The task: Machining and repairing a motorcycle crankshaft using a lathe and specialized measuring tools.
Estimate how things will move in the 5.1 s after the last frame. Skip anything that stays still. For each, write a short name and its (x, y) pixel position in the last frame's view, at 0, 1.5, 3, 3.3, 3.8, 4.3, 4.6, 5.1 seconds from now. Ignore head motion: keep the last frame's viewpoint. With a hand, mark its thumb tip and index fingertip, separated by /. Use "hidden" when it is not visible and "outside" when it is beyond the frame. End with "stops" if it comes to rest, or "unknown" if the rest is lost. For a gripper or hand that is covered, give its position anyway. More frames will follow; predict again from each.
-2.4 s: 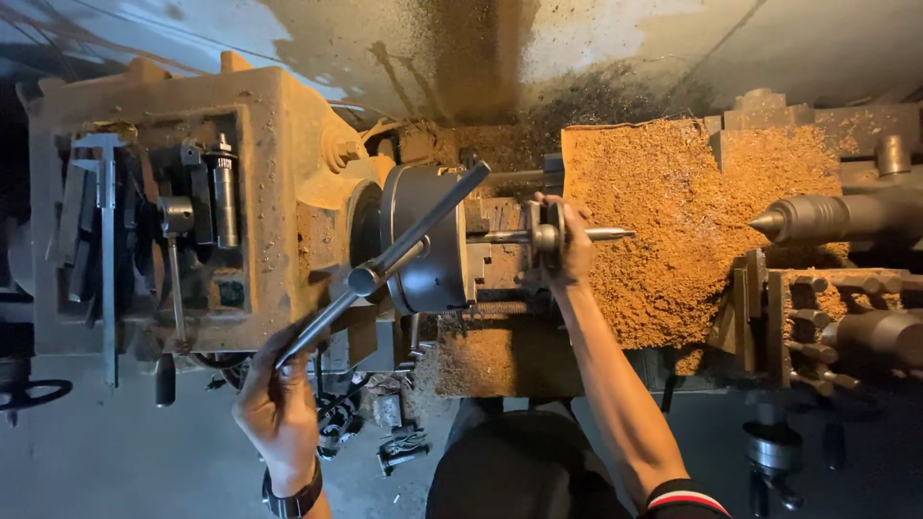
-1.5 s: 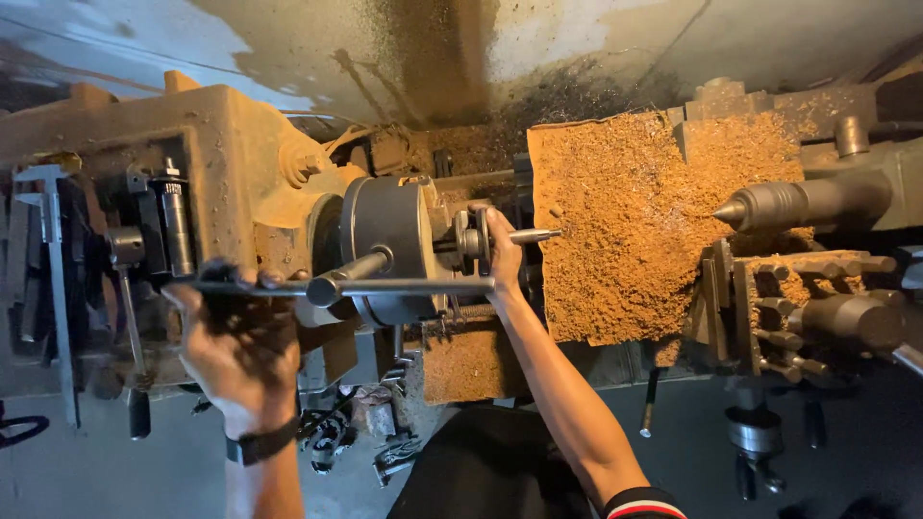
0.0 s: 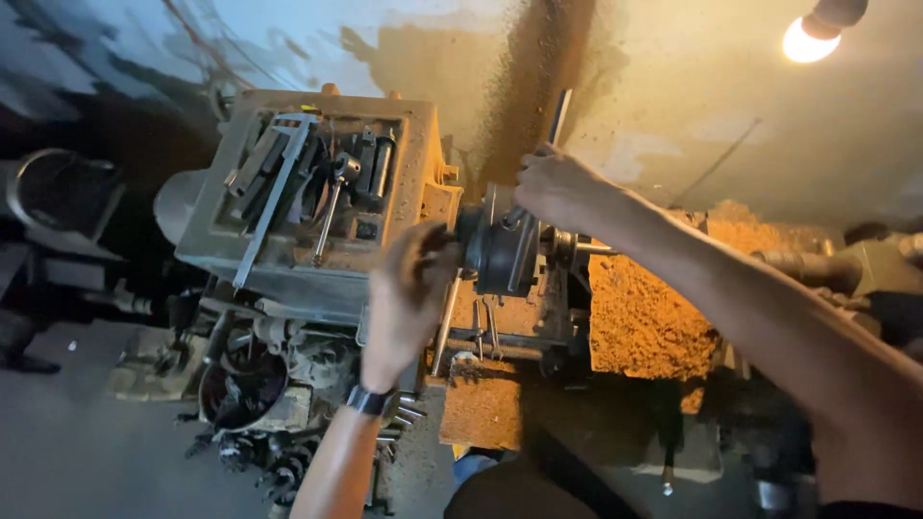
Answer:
T-handle steel chuck key: (531, 199) (580, 183) stops
round threading die holder with handle: (340, 186) (340, 186) (652, 261) (645, 258) (660, 253) (661, 254) (653, 240) (627, 255)
left hand: (454, 259)/(447, 231) (394, 200)/(383, 193) (627, 313)/(630, 306) (627, 310)/(628, 305) (665, 299)/(671, 302) (672, 280)/(682, 284) (653, 281)/(668, 287) (659, 290)/(662, 290)
right hand: (539, 205)/(544, 208) (604, 175)/(582, 163) (648, 269)/(650, 245) (640, 263)/(642, 239) (650, 251)/(637, 236) (644, 266)/(644, 237) (647, 259)/(639, 242) (650, 235)/(625, 263)

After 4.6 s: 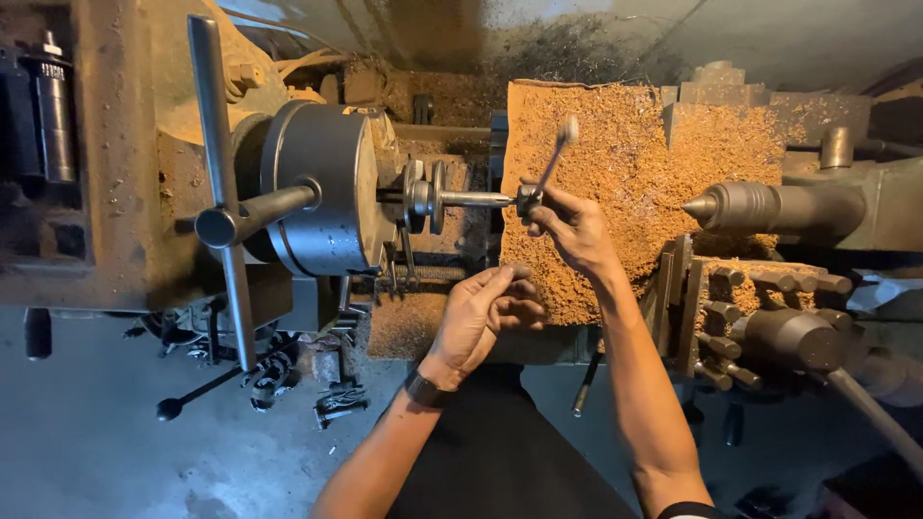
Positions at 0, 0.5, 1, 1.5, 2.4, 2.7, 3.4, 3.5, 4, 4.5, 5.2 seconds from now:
T-handle steel chuck key: (225, 225) (225, 225) (225, 225) (251, 186) (252, 186) (256, 179) (242, 184) (230, 205) (173, 248) stops
round threading die holder with handle: (539, 185) (520, 197) (536, 223) (536, 214) (529, 206) (524, 200) (526, 166) (522, 187) (527, 197) (520, 185) (515, 186)
left hand: (504, 270)/(529, 273) (511, 283)/(522, 276) (334, 306)/(222, 275) (299, 155)/(234, 153) (284, 165)/(246, 175) (291, 160)/(244, 176) (282, 166)/(224, 159) (292, 200)/(196, 137) (316, 357)/(214, 315) (487, 379)/(487, 353) (480, 220)/(497, 203)
right hand: (533, 211)/(526, 185) (545, 172)/(527, 202) (567, 279)/(549, 251) (578, 224)/(553, 186) (565, 206)/(549, 168) (565, 173)/(538, 154) (575, 147)/(547, 110) (559, 159)/(536, 138) (564, 187)/(552, 155) (538, 194)/(514, 192) (549, 148)/(523, 155)

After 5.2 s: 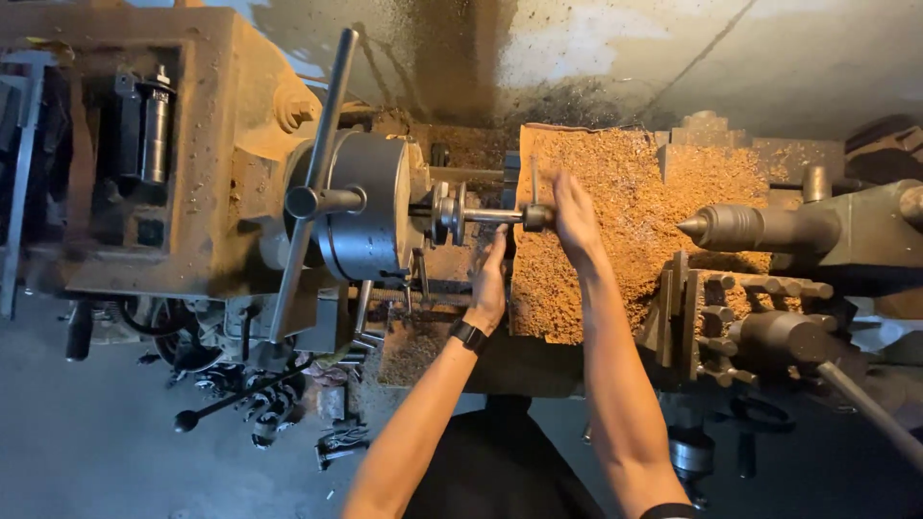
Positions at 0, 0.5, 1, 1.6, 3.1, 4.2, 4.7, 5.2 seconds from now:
round threading die holder with handle: (537, 208) (525, 198) (524, 197) (517, 210) (523, 245) (524, 229) (543, 220) (595, 314)
left hand: (501, 238)/(517, 227) (492, 236)/(513, 225) (484, 233)/(508, 222) (487, 225)/(514, 218) (523, 254)/(538, 252) (516, 253)/(525, 240) (512, 251)/(532, 256) (551, 337)/(556, 317)
right hand: (568, 175)/(544, 182) (574, 168)/(551, 157) (571, 168)/(549, 155) (570, 189)/(543, 182) (561, 218)/(556, 212) (531, 209)/(525, 222) (541, 258)/(537, 244) (629, 283)/(590, 281)

